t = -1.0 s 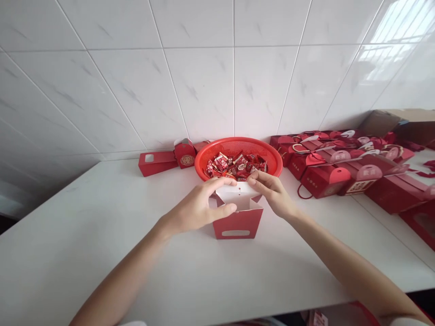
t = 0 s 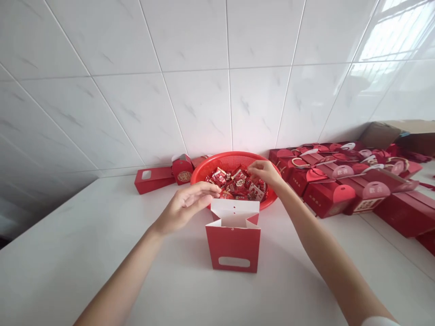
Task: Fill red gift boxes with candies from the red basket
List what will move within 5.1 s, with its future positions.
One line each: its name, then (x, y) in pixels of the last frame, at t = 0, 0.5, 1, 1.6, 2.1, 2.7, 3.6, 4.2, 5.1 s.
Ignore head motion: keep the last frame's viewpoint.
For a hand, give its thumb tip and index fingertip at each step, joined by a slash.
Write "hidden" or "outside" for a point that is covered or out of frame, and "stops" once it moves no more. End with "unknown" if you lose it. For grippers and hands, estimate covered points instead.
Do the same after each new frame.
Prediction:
bunch of white and red candy packets: (256, 191) (256, 191) (249, 167) (255, 161) (266, 162) (266, 162) (268, 161) (268, 162) (264, 161)
left hand: (215, 196)/(220, 192) (247, 190)/(254, 182) (246, 170)/(243, 173) (246, 170)/(248, 169) (258, 189)/(265, 183) (245, 173)/(250, 171) (234, 177)/(235, 177) (230, 183)/(229, 182) (233, 193)/(228, 185)
right hand: (246, 167)/(250, 169) (253, 167)/(253, 166) (253, 163)/(254, 163) (255, 158)/(259, 159) (263, 153)/(270, 159) (265, 156)/(268, 158) (267, 160)/(271, 157) (266, 159)/(271, 157) (262, 161)/(265, 159)

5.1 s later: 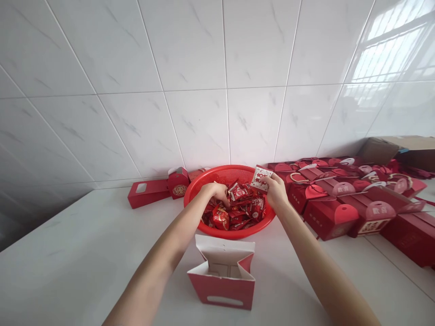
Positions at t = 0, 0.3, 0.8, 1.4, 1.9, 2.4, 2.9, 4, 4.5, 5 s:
bunch of white and red candy packets: (261, 178) (259, 178) (260, 177) (254, 179) (254, 179) (255, 179) (255, 179) (253, 181) (253, 181) (257, 178)
left hand: (229, 210)/(225, 202) (245, 182)/(238, 184) (246, 181)/(241, 184) (226, 213)/(227, 209) (233, 218)/(235, 207) (230, 196)/(237, 194) (233, 187)/(237, 180) (239, 185)/(242, 174) (244, 187)/(245, 176) (244, 183)/(241, 181)
right hand: (259, 178)/(263, 175) (255, 178)/(258, 174) (257, 174)/(260, 172) (248, 182)/(252, 176) (248, 182)/(252, 177) (249, 182)/(253, 177) (248, 182)/(252, 176) (248, 184)/(250, 178) (248, 184)/(250, 178) (250, 181)/(255, 176)

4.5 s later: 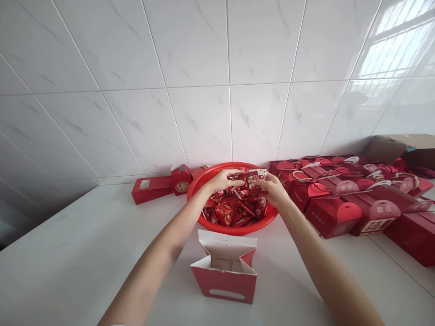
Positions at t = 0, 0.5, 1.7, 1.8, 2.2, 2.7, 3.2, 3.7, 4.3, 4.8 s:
red gift box with window: (225, 272) (225, 272) (225, 272) (225, 272) (225, 272) (225, 272) (225, 272) (225, 272) (234, 260) (235, 260)
bunch of white and red candy packets: (255, 178) (259, 176) (258, 178) (258, 178) (257, 178) (257, 178) (257, 174) (266, 173) (243, 209) (235, 210)
small red wrapped candy: hidden hidden hidden hidden hidden hidden (231, 198) (226, 248) hidden hidden
left hand: (246, 184)/(247, 173) (246, 180)/(243, 178) (229, 194)/(230, 181) (226, 191)/(227, 180) (218, 218)/(227, 210) (225, 210)/(232, 206) (231, 195)/(233, 191) (220, 245)/(229, 244) (220, 240)/(231, 221) (220, 242)/(226, 227)
right hand: (250, 181)/(253, 175) (253, 178)/(257, 173) (249, 181)/(253, 176) (248, 182)/(251, 176) (248, 182)/(252, 176) (248, 182)/(251, 176) (246, 180)/(250, 176) (254, 186)/(253, 176) (235, 228)/(233, 218) (222, 224)/(223, 213)

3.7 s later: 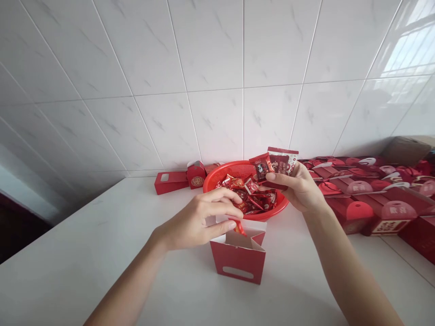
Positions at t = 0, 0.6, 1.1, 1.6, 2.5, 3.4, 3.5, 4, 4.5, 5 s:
red gift box with window: (239, 254) (245, 243) (245, 243) (245, 242) (247, 243) (248, 243) (248, 243) (249, 245) (249, 242) (246, 237)
bunch of white and red candy packets: (275, 166) (254, 196) (247, 197) (245, 195) (240, 213) hidden hidden hidden (247, 262) (245, 258)
left hand: (234, 223)/(242, 224) (233, 222)/(242, 209) (233, 224)/(238, 214) (233, 224)/(239, 207) (231, 239)/(242, 205) (232, 238)/(241, 207) (231, 238)/(241, 207) (231, 238)/(240, 208) (230, 225)/(243, 209) (229, 213)/(238, 191)
right hand: (264, 175)/(264, 169) (247, 211)/(245, 203) (236, 207)/(236, 199) (239, 200)/(241, 199) (245, 214)/(243, 215) (239, 230)/(234, 235) (238, 238)/(233, 239) (236, 241)/(235, 241) (243, 216)/(241, 219) (252, 214)/(247, 209)

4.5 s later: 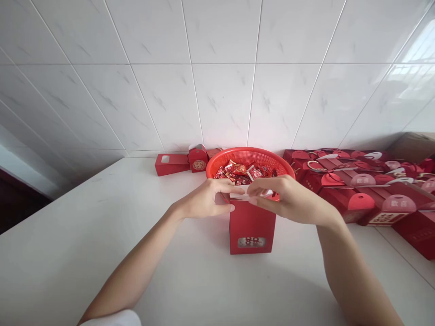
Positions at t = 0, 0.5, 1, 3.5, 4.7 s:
red gift box with window: (251, 225) (249, 220) (249, 222) hidden (423, 257)
red gift box with window: (171, 164) (171, 164) (171, 164) (171, 163) (191, 232)
left hand: (234, 207)/(248, 193) (233, 196)/(244, 175) (232, 197)/(238, 200) (183, 159)/(184, 154) (202, 203)/(190, 205)
right hand: (250, 199)/(247, 202) (257, 198)/(251, 194) (254, 198)/(262, 202) unknown

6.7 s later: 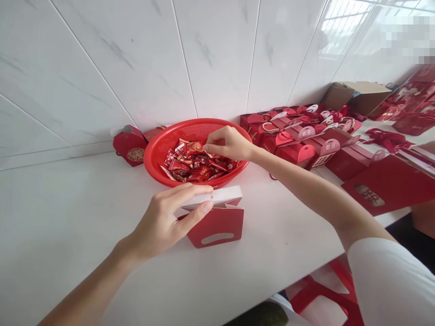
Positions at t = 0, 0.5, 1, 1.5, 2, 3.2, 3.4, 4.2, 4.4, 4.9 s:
bunch of red wrapped candies: hidden hidden hidden hidden (211, 161) (205, 144) (205, 146) stops
left hand: (209, 203)/(214, 195) (177, 187)/(194, 179) (202, 193)/(200, 184) (203, 192)/(211, 182) (203, 181)/(206, 182) (202, 145)/(206, 138) (199, 151)/(206, 142) (193, 187)/(200, 184) (200, 179)/(205, 177) (198, 145)/(202, 145)

